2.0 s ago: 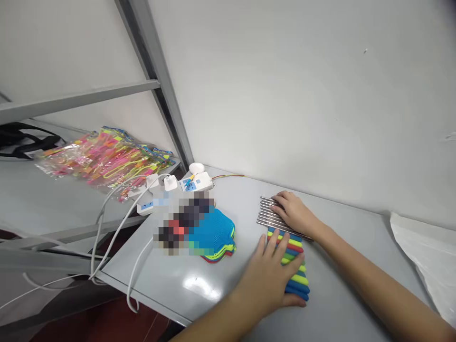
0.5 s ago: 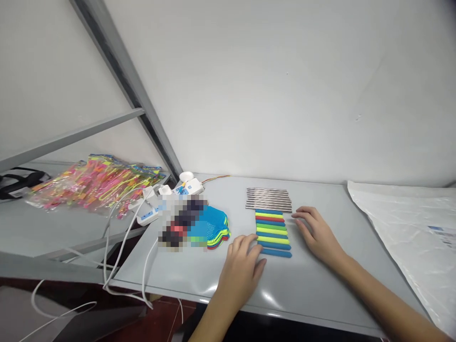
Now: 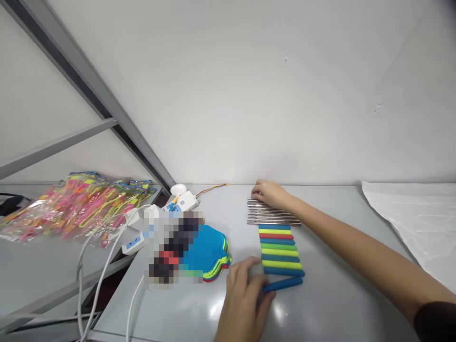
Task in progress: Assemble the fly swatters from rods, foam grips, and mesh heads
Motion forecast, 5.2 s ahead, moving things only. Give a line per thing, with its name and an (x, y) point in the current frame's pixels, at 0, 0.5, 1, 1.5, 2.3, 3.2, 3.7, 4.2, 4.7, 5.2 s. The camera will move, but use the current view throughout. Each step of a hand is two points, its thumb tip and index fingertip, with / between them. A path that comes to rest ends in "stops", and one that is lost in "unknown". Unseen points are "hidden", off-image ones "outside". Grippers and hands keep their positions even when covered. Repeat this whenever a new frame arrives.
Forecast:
blue foam grip: (283, 284) (259, 313) (305, 316) (306, 317) (308, 318) (309, 316) (310, 314) (313, 293) (297, 318) (299, 321)
telescopic metal rod: (267, 199) (251, 186) outside hidden hidden outside (356, 321) (342, 282) (330, 309) hidden
left hand: (266, 291)/(270, 286) (246, 302)/(252, 299) (308, 305)/(315, 316) (311, 308)/(316, 320) (312, 307)/(320, 306) (313, 308)/(323, 308) (290, 320)/(292, 333) (297, 304)/(292, 322) (247, 241)/(282, 263) (238, 242)/(278, 267)
right hand: (253, 194)/(253, 197) (254, 187)/(251, 187) (438, 274)/(438, 317) outside (340, 302)/(342, 335) (307, 286)/(319, 319) (414, 246)/(410, 290) (376, 225)/(372, 251) (385, 244)/(369, 276) (393, 248)/(374, 283)

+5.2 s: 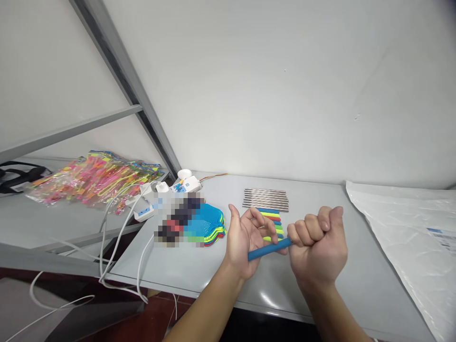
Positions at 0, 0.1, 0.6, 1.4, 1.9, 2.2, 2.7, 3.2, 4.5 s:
blue foam grip: (269, 249) (268, 250) (306, 250) (275, 267) (191, 299) (137, 319) (168, 315) hidden hidden
telescopic metal rod: hidden hidden hidden (303, 257) (207, 255) (162, 272) (190, 259) (287, 253) (242, 260)
blue mesh swatter head: (205, 221) (205, 221) (205, 221) (205, 221) (205, 221) (203, 227) (248, 200) (332, 213) (272, 217)
left hand: (232, 206)/(261, 223) (232, 205)/(261, 223) (285, 237)/(291, 259) (259, 265)/(252, 287) (206, 269)/(214, 279) (164, 262)/(170, 290) (189, 249)/(195, 285) (283, 260)/(301, 273) (247, 258)/(252, 274)
right hand: (340, 207)/(324, 231) (340, 209)/(324, 233) (337, 194)/(333, 214) (308, 257)/(301, 261) (210, 231)/(203, 228) (199, 251)/(195, 233) (256, 213)/(253, 211) (321, 237)/(316, 264) (262, 249)/(272, 264)

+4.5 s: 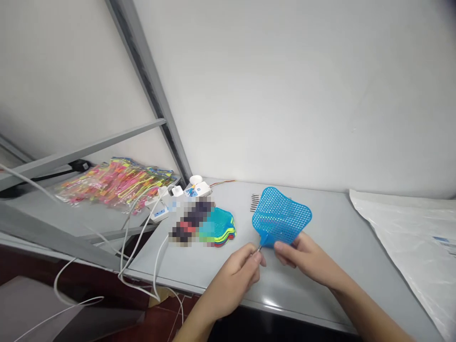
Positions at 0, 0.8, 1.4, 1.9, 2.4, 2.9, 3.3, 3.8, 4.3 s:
blue foam grip: hidden (268, 271) (310, 237) (302, 229) (338, 245) (340, 236) (341, 236) (342, 255) (342, 255)
telescopic metal rod: (255, 252) (259, 235) (285, 218) (282, 217) (327, 225) (332, 225) stops
blue mesh swatter head: (281, 216) (251, 194) (255, 182) (253, 186) (313, 189) (322, 199) (324, 200) (322, 203) (322, 203)
left hand: (259, 250)/(263, 266) (252, 212)/(266, 236) (257, 192)/(269, 191) (260, 190)/(268, 193) (302, 214)/(305, 210) (313, 237)/(320, 241) (288, 236)/(295, 235) (268, 241)/(274, 244) (270, 248)/(271, 246)
right hand: (273, 242)/(282, 257) (297, 254)/(289, 255) (300, 249)/(292, 244) (302, 244)/(298, 256) (332, 253)/(329, 245) (337, 245)/(336, 240) (342, 245)/(342, 240) (275, 194)/(279, 203) (263, 192)/(264, 195)

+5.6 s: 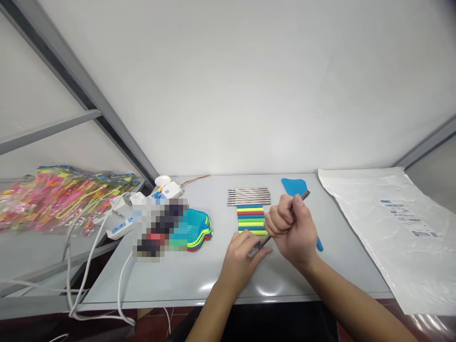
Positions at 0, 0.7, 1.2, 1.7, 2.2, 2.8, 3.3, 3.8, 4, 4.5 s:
blue foam grip: (255, 249) (255, 255) (256, 256) (256, 255) (249, 261) (191, 286) (199, 282) hidden hidden hidden
telescopic metal rod: (274, 231) (267, 236) (268, 240) (264, 244) (261, 239) (190, 245) (203, 242) (254, 227) stops
blue mesh swatter head: (191, 227) (191, 227) (191, 227) (191, 227) (191, 227) (191, 231) (202, 204) (266, 189) (269, 190) (265, 193)
left hand: (269, 249)/(266, 244) (267, 249)/(268, 247) (269, 252)/(271, 246) (265, 256)/(269, 246) (264, 259)/(267, 242) (190, 254)/(206, 265) (202, 248)/(218, 257) (252, 233)/(262, 240) (252, 233)/(263, 244) (251, 234)/(262, 245)
right hand: (296, 194)/(290, 223) (260, 228)/(269, 247) (261, 233)/(268, 250) (256, 239)/(259, 254) (253, 232)/(254, 252) (194, 223)/(201, 213) (209, 194)/(214, 202) (274, 197)/(277, 200) (278, 198)/(281, 202) (272, 198)/(275, 200)

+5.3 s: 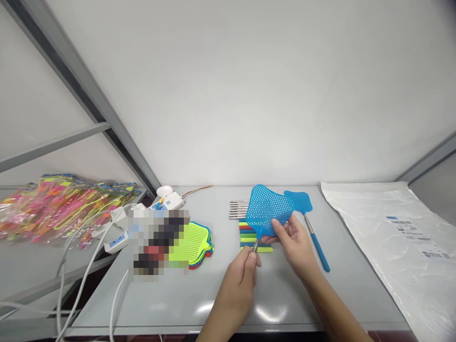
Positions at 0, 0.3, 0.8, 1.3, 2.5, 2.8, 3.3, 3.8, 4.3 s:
blue foam grip: hidden (248, 290) (268, 257) (280, 258) (272, 234) (273, 237) (296, 237) (283, 245) (285, 271)
telescopic metal rod: (255, 247) (258, 247) (276, 234) hidden (264, 223) (265, 225) (291, 221) (275, 228) (270, 240)
blue mesh swatter head: (269, 209) (270, 206) (294, 193) (259, 179) (235, 185) (240, 186) (276, 176) (256, 187) (239, 184)
left hand: (255, 253)/(258, 269) (256, 244)/(265, 261) (270, 253)/(281, 265) (270, 203)/(287, 211) (249, 199)/(265, 207) (255, 201)/(271, 210) (267, 212)/(271, 209) (269, 208)/(278, 215) (255, 202)/(262, 209)
right hand: (273, 220)/(271, 217) (263, 229)/(261, 237) (278, 219)/(273, 224) (272, 217)/(278, 234) (274, 232)/(270, 246) (276, 235)/(273, 252) (296, 239)/(287, 244) (282, 247)/(278, 256) (285, 271)/(284, 285)

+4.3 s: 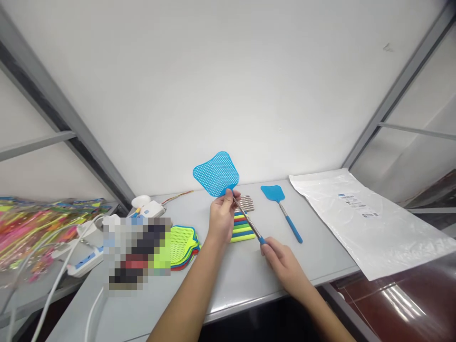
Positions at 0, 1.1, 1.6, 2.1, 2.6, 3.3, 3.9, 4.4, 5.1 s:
blue foam grip: (263, 242) (246, 290) (254, 297) (230, 279) (217, 288) (228, 297) (234, 236) (241, 227) hidden
telescopic metal rod: (249, 220) (237, 272) (239, 257) (225, 244) (221, 246) (238, 271) (240, 220) (249, 203) hidden
blue mesh swatter head: (217, 175) (211, 225) (219, 209) (213, 198) (226, 199) (260, 222) (253, 184) (259, 164) (199, 217)
left hand: (232, 189)/(240, 195) (221, 245)/(242, 245) (229, 233)/(246, 241) (225, 242)/(238, 254) (219, 270)/(233, 279) (224, 300)/(239, 310) (234, 234)/(244, 246) (176, 238)/(187, 242) (195, 234)/(208, 237)
right hand: (264, 245)/(265, 258) (247, 285)/(248, 303) (245, 276)/(246, 293) (241, 247)/(247, 267) (215, 224)/(217, 243) (256, 225)/(251, 220) (243, 202)/(233, 206) (251, 190)/(244, 201) (221, 236)/(223, 247)

